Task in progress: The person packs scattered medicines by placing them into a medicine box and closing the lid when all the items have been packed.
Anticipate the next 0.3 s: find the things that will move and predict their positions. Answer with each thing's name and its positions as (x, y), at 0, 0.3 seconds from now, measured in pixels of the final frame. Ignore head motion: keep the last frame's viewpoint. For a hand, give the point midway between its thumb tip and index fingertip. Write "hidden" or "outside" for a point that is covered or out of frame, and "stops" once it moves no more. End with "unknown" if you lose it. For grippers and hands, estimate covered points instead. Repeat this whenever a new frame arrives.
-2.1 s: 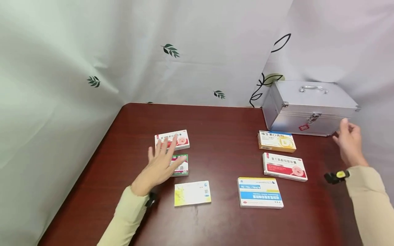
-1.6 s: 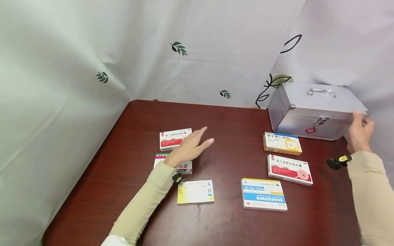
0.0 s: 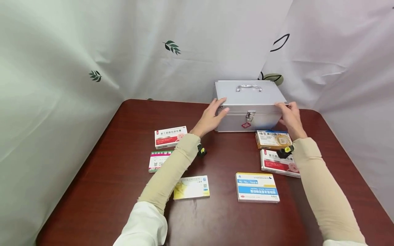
silver metal medicine case: (249, 107) (234, 108)
left hand: (226, 103) (209, 102)
right hand: (281, 105) (266, 97)

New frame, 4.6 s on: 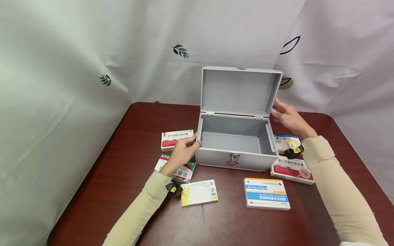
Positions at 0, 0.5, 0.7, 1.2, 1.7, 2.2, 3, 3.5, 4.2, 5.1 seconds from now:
orange and white medicine carton: (286, 144) (286, 144) (287, 145) (286, 144) (296, 128) (276, 127) (219, 139) (211, 142) stops

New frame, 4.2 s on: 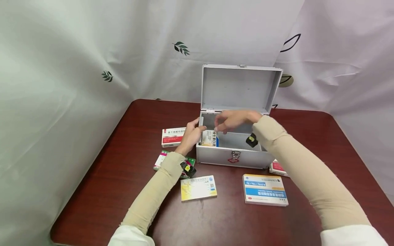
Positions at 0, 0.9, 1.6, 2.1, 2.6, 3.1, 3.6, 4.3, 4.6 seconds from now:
red and white medicine carton: (281, 168) (281, 168) (291, 165) (293, 126) (247, 130) (230, 140) stops
right hand: (214, 129) (284, 154) (285, 163) (286, 124) (240, 128) (225, 139) (223, 145) (231, 136) (246, 118)

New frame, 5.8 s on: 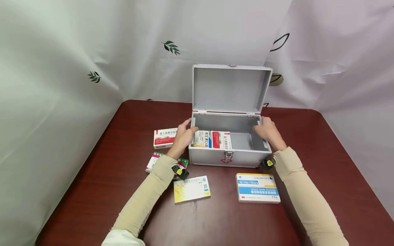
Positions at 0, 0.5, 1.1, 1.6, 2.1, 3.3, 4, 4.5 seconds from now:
blue, white and yellow medicine carton: (258, 188) (258, 188) (258, 188) (258, 188) (257, 190) (246, 138) (241, 133) (243, 137)
left hand: (193, 123) (192, 122) (226, 157) (256, 192) (260, 194) (248, 143) (246, 131) (248, 133)

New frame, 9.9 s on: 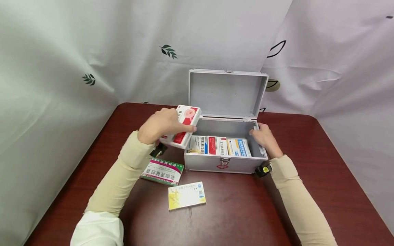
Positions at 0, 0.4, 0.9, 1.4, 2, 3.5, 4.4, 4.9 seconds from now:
red and white medicine carton: (181, 126) (208, 130) (214, 137) (211, 140) (203, 143) (200, 143) stops
left hand: (182, 128) (214, 120) (221, 125) (217, 135) (209, 142) (204, 128) (161, 176) (160, 174)

